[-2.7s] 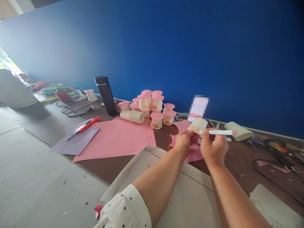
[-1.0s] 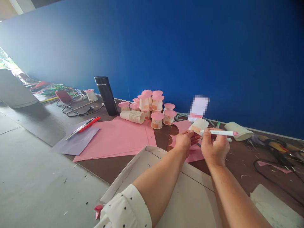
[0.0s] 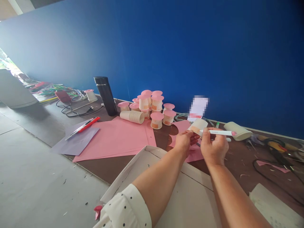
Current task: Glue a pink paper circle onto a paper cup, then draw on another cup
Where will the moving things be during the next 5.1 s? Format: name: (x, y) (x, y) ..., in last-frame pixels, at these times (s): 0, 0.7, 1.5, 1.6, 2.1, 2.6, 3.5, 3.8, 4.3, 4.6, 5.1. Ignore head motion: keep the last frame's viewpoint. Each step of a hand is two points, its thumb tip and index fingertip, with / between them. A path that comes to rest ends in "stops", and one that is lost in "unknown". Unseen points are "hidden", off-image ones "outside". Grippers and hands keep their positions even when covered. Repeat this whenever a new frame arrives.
left hand: (194, 130)/(195, 132) (194, 129)/(195, 132) (195, 130)/(197, 132) (195, 130)/(197, 133) (195, 129)/(195, 133) (195, 129)/(195, 133) (195, 130)/(196, 134) (197, 132)/(198, 136) stops

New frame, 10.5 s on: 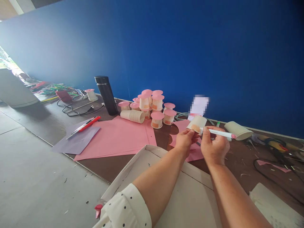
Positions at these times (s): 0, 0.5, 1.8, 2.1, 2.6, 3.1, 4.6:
white paper cup with orange drawing: (197, 124) (197, 123) (204, 125) (203, 125) (199, 121) (197, 121) (202, 124)
white marker with pink end: (218, 132) (219, 132) (222, 141) (221, 140) (221, 134) (214, 139) (218, 139)
left hand: (195, 129)/(197, 131) (194, 129)/(195, 131) (211, 135)/(208, 133) (207, 133)/(205, 134) (202, 128)/(199, 132) (201, 127)/(201, 131) (205, 130)/(204, 132)
right hand: (206, 129)/(206, 128) (206, 128)/(206, 128) (210, 129)/(210, 131) (208, 129)/(209, 133) (218, 127)/(218, 123) (204, 133)/(206, 129) (206, 133)/(207, 133)

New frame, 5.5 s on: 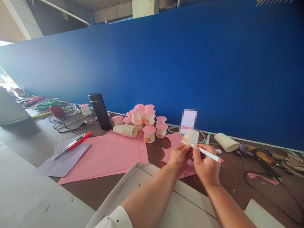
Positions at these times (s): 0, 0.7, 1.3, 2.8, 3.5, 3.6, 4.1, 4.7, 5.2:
left hand: (193, 145)/(193, 147) (192, 143)/(192, 147) (191, 143)/(191, 146) stops

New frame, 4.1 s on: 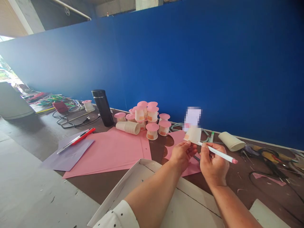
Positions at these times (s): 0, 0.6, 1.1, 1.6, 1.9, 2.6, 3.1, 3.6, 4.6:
white marker with pink end: (219, 153) (215, 152) (215, 152) (212, 151) (217, 152) stops

